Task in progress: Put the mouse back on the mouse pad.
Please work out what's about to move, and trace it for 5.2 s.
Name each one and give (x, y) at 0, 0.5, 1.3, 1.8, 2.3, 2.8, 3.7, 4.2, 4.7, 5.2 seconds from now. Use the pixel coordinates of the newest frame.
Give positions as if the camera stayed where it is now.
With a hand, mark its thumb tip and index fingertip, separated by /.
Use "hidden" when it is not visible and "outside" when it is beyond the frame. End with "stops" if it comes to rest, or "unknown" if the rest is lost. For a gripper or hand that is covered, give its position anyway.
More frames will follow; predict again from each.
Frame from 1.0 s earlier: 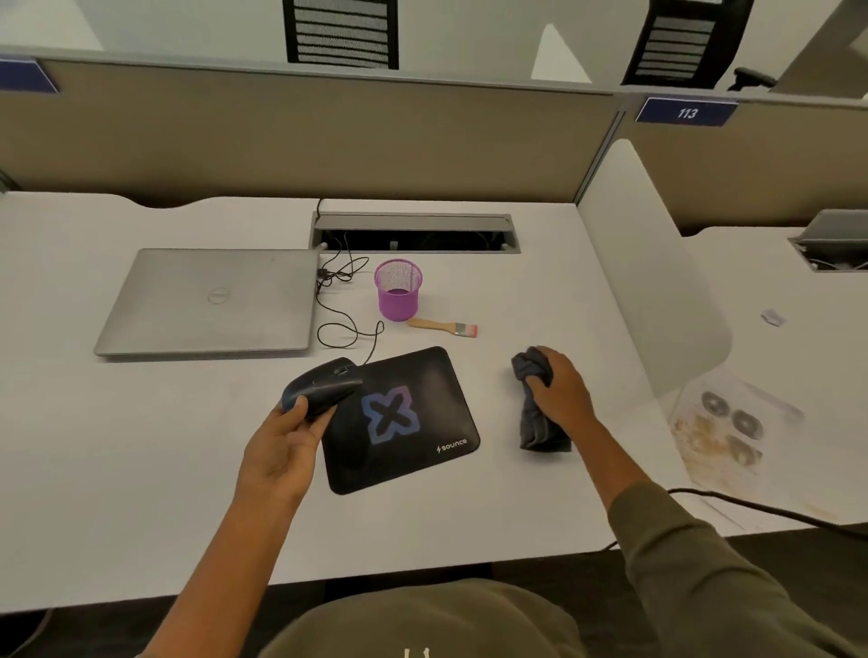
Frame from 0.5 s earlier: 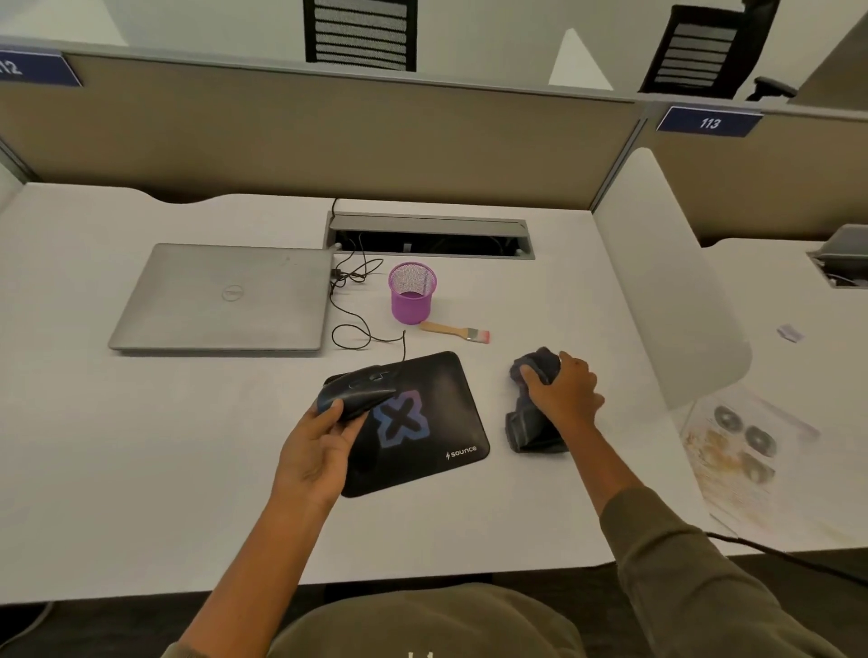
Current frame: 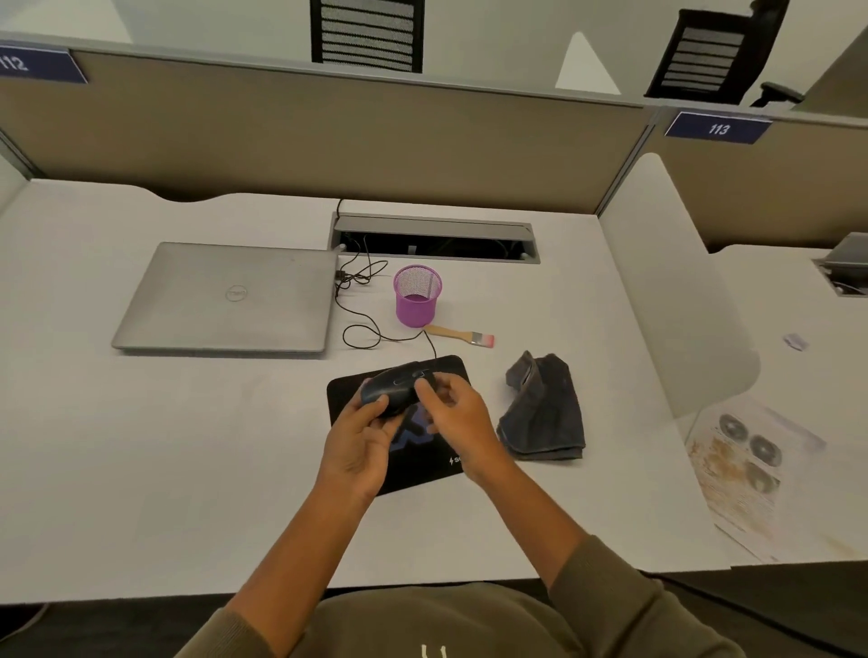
black wired mouse: (399, 387) (400, 401) (401, 417) (399, 420) (399, 420) (399, 420) hidden hidden hidden hidden
small wooden-handled brush: (461, 335) (461, 335) (461, 335) (461, 335) (461, 335) (461, 335) (461, 335) (463, 339) (493, 274) (431, 283)
left hand: (390, 403)/(387, 383) (412, 424)/(384, 406) (414, 443)/(391, 429) (376, 439)/(355, 416) (369, 441)/(347, 406) (363, 431)/(342, 398) (439, 393)/(430, 352) (439, 398)/(432, 355) (438, 404)/(432, 361) (438, 412)/(433, 367)
right hand: (418, 383)/(425, 379) (405, 396)/(427, 372) (412, 408)/(422, 387) (438, 402)/(450, 385) (447, 410)/(458, 387) (440, 408)/(452, 389) (477, 346)/(473, 337) (477, 350)/(472, 337) (505, 282)/(504, 279) (436, 286)/(434, 270)

